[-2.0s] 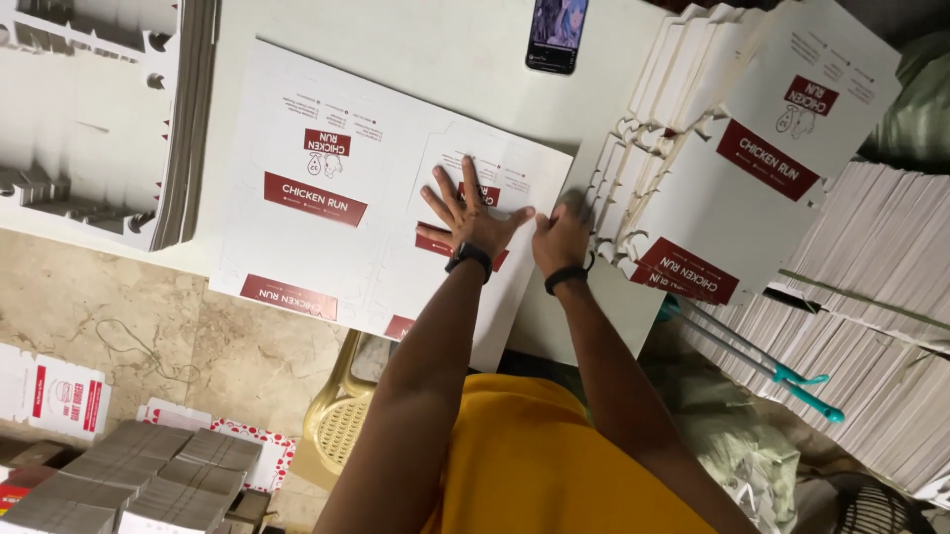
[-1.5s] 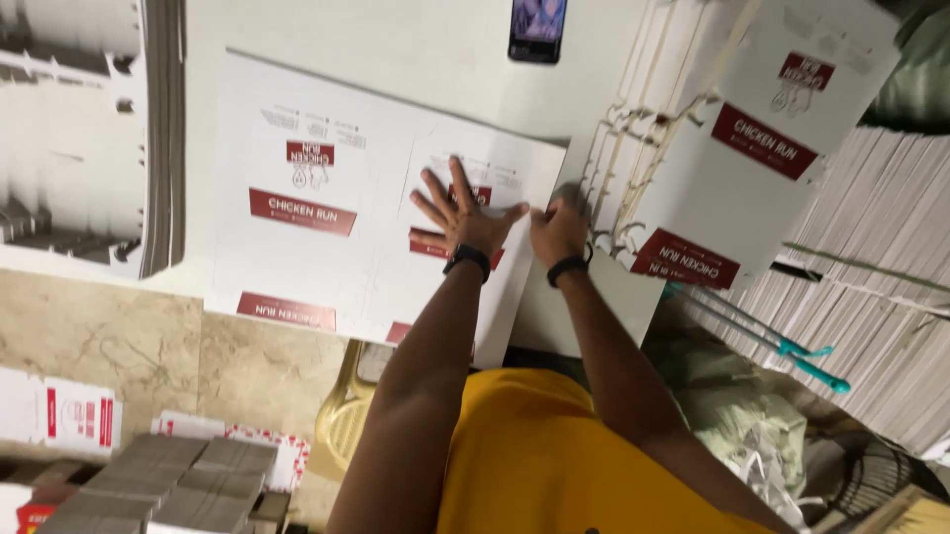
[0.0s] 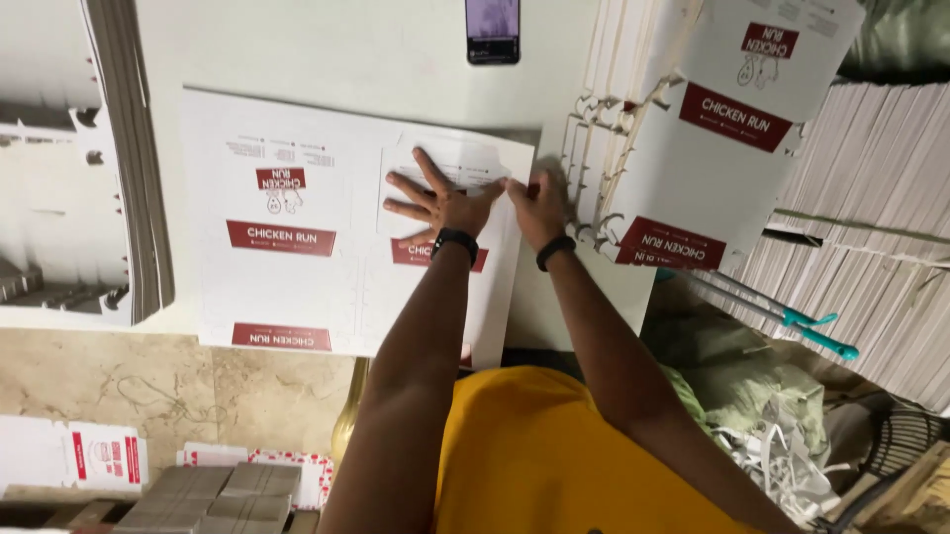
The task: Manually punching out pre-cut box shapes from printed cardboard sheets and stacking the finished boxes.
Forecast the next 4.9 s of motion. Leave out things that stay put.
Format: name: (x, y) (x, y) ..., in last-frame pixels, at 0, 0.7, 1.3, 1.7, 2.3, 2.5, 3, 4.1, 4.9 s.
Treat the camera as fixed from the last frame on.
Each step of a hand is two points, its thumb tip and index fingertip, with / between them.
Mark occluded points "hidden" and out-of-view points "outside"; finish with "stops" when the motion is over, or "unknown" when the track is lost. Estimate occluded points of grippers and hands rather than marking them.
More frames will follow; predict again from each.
printed die-cut cardboard sheets: (356, 230) (351, 218) (353, 217) (360, 232) (374, 226) (378, 239) (352, 251) (263, 244) (197, 352)
Chicken Run box blanks: (441, 252) (440, 243) (440, 242) (443, 246) (454, 239) (459, 246) (448, 247) (443, 237) (446, 252)
left hand: (504, 177)/(413, 142) (491, 245)/(454, 185) (493, 248)/(456, 177) (493, 248)/(456, 179) (402, 149)/(391, 76) (407, 153)/(391, 120) (395, 188)/(377, 176) (340, 300)/(332, 297) (332, 387)/(315, 380)
right hand: (503, 178)/(525, 185) (490, 219)/(487, 231) (509, 188)/(506, 236) (522, 193)/(501, 217) (522, 209)/(515, 217) (544, 199)/(534, 217) (390, 248)/(403, 269) (386, 239)/(398, 266) (378, 309)/(406, 330)

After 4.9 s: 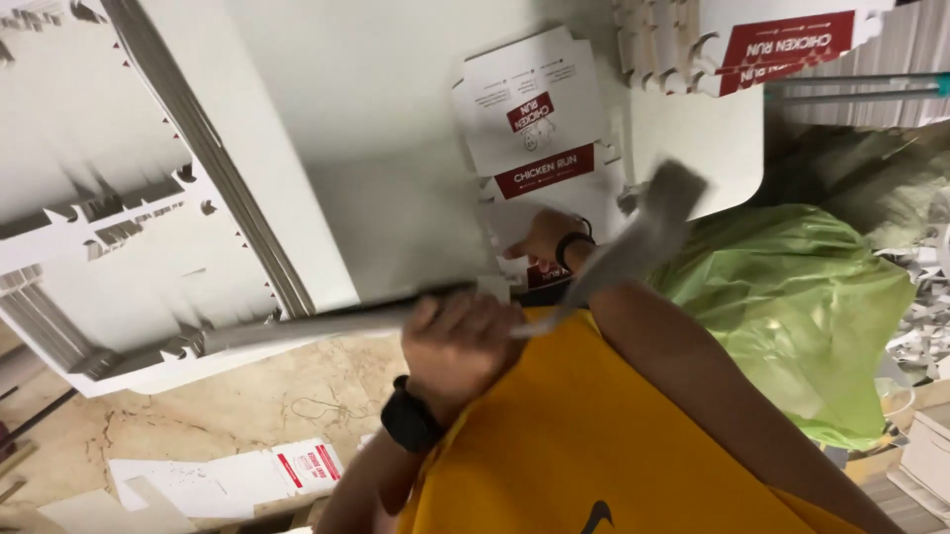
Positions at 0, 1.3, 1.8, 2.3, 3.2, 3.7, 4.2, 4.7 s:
printed die-cut cardboard sheets: (401, 319) (475, 180) (488, 191) (497, 200) (482, 188) stops
Chicken Run box blanks: (545, 171) (551, 157) (558, 160) (567, 162) (555, 163) stops
left hand: (525, 310)/(504, 311) (641, 238)/(615, 162) (645, 232)/(613, 160) (648, 232)/(620, 157) (564, 257)/(566, 263) stops
right hand: (501, 251)/(535, 261) (624, 157)/(637, 165) (648, 144)/(630, 170) (678, 159)/(658, 176) (602, 213)/(587, 182) (583, 266)/(532, 206) stops

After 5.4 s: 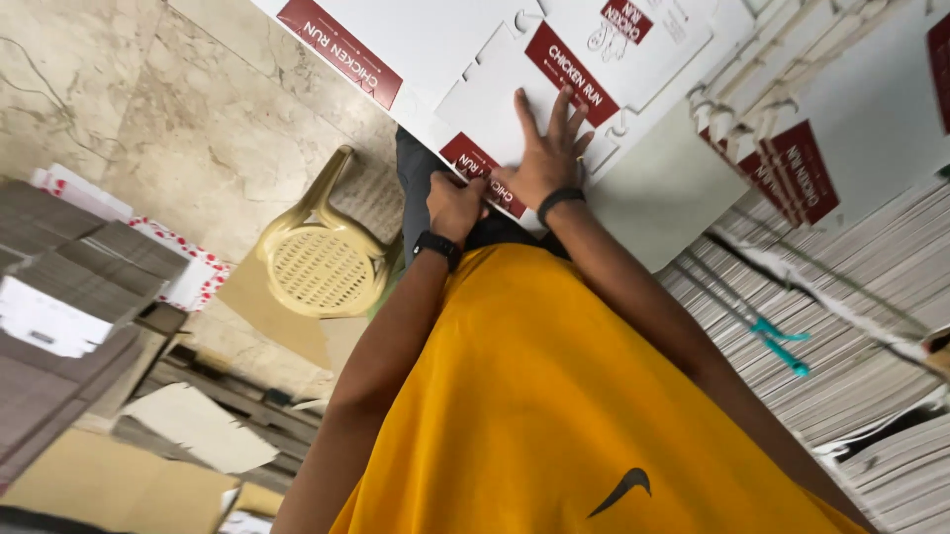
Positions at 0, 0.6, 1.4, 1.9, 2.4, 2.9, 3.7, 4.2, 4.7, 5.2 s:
printed die-cut cardboard sheets: (490, 30) (493, 14) (493, 13) (496, 11) (492, 4) (475, 11) (482, 22) (495, 11) (489, 16) (492, 23)
Chicken Run box blanks: (572, 77) (561, 85) (548, 86) (551, 85) (547, 82) (540, 84) (556, 88) (562, 79) stops
left hand: (481, 181)/(464, 188) (518, 219)/(586, 159) (503, 205)/(575, 147) (502, 199)/(578, 147) (511, 199)/(576, 148) (504, 182)/(574, 149) (391, 121)/(376, 135) (408, 99)/(403, 105) (425, 138)/(398, 131) (442, 172)/(437, 186)
right hand: (497, 175)/(526, 95) (545, 217)/(521, 212) (536, 233)/(510, 236) (537, 224)/(507, 244) (527, 209)/(504, 231) (518, 214)/(506, 238) (522, 182)/(526, 194) (431, 109)/(447, 147) (440, 124)/(453, 162) (432, 142)/(454, 172)

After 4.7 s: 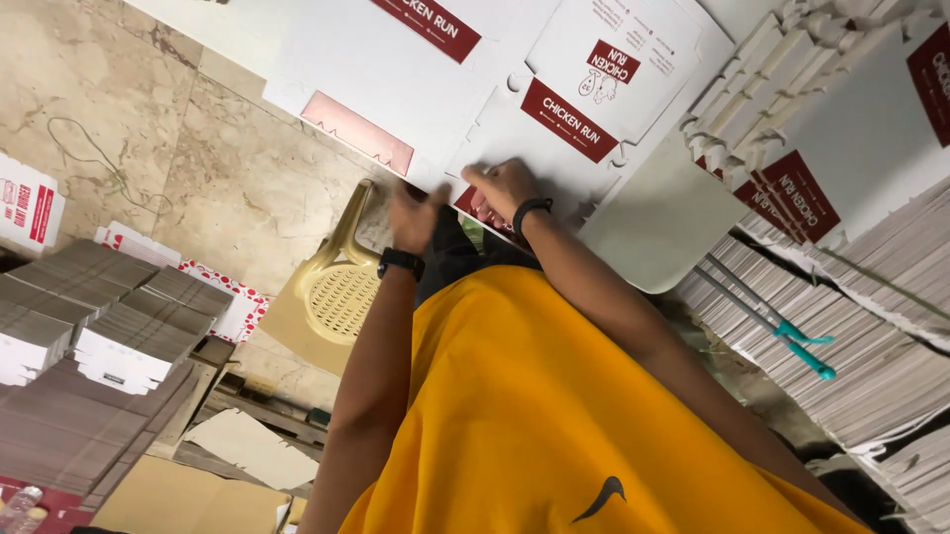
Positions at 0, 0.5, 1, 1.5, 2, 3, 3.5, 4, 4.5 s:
printed die-cut cardboard sheets: (497, 71) (501, 76) (504, 76) (496, 67) (493, 52) (492, 48) (501, 47) (522, 23) (499, 45)
Chicken Run box blanks: (568, 122) (569, 122) (571, 121) (569, 118) (575, 119) (570, 115) (587, 111) (710, 333) outside
left hand: (446, 184)/(420, 177) (464, 211)/(460, 225) (463, 204)/(453, 199) (448, 180)/(429, 214) (425, 163)/(420, 180) (518, 247)/(508, 246) (533, 222)/(498, 231) (499, 224)/(518, 216) (463, 175)/(449, 198)
right hand: (459, 175)/(474, 206) (453, 192)/(475, 216) (452, 194)/(474, 218) (455, 188)/(476, 210) (468, 193)/(478, 205) (590, 260)/(589, 257) (543, 221)/(534, 224) (727, 415)/(781, 421) outside

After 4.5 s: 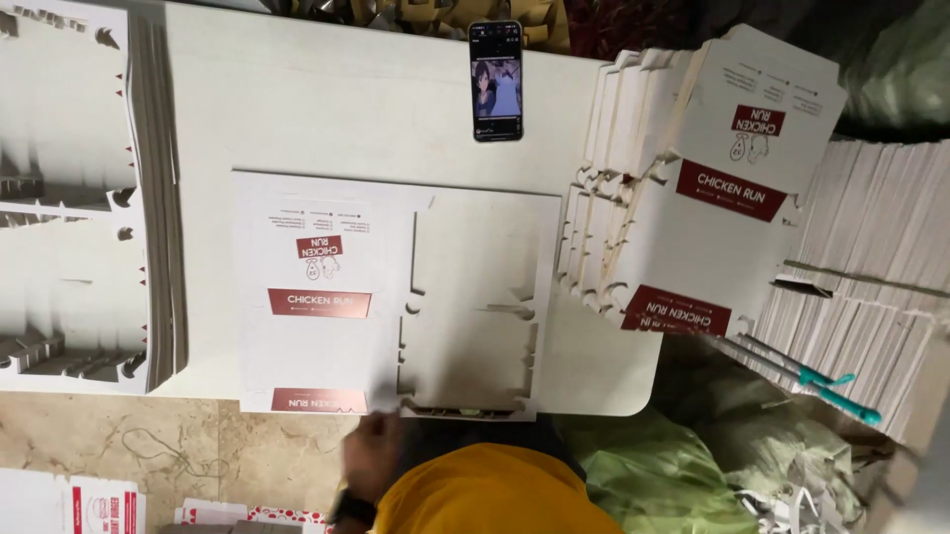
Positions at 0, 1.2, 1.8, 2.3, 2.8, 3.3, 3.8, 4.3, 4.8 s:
printed die-cut cardboard sheets: (389, 297) (408, 296) (398, 314) (398, 315) (397, 324) (393, 307) (378, 321) (384, 323) (390, 322)
left hand: (397, 413)/(396, 432) (321, 433)/(322, 435) (358, 288)/(299, 233) (356, 309)/(333, 236) (381, 333)/(349, 255) (383, 331)/(348, 256) (364, 330)/(345, 256) (298, 272)/(243, 251) (260, 260)/(245, 227)
right hand: (924, 464)/(945, 447) (426, 262)/(454, 249) (401, 260)/(419, 262) (372, 263)/(378, 267) (395, 249)/(376, 300) (399, 279)/(383, 332) (322, 352)/(325, 364) (347, 298)/(352, 308) (382, 266)/(382, 285)

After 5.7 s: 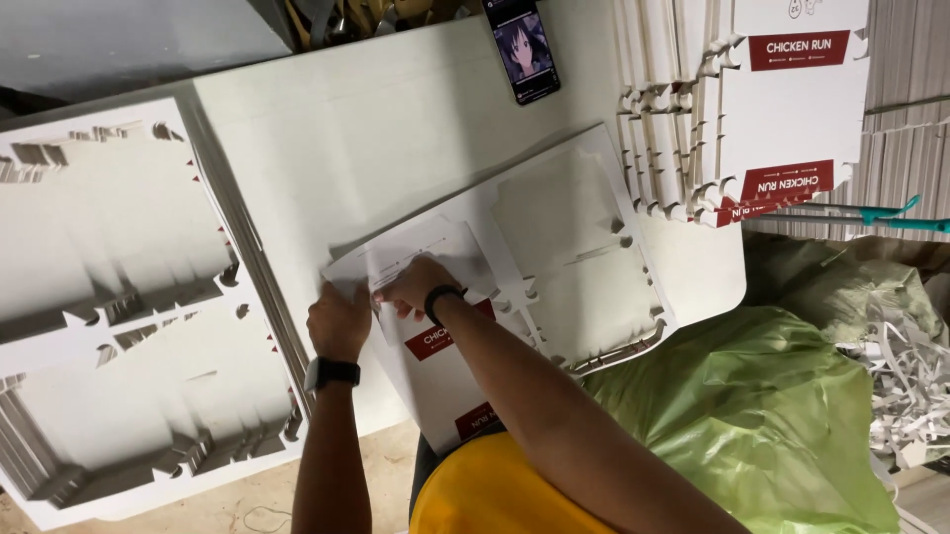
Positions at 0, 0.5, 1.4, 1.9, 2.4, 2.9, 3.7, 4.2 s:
printed die-cut cardboard sheets: (505, 297) (504, 278) (507, 280) (497, 273) (491, 277) (479, 282) (499, 288) (501, 286)
left hand: (363, 283)/(345, 295) (360, 284)/(334, 283) (367, 286)/(350, 285) (352, 282)/(368, 276) (333, 288)/(366, 308) (355, 343)/(386, 367) (392, 343)/(370, 347) (417, 387)/(399, 386)
right hand: (379, 297)/(392, 304) (374, 285)/(392, 293) (369, 269)/(389, 292) (375, 289)/(400, 311) (391, 341)/(417, 351) (387, 335)/(413, 348) (416, 391)/(438, 399) (414, 405)/(436, 400)

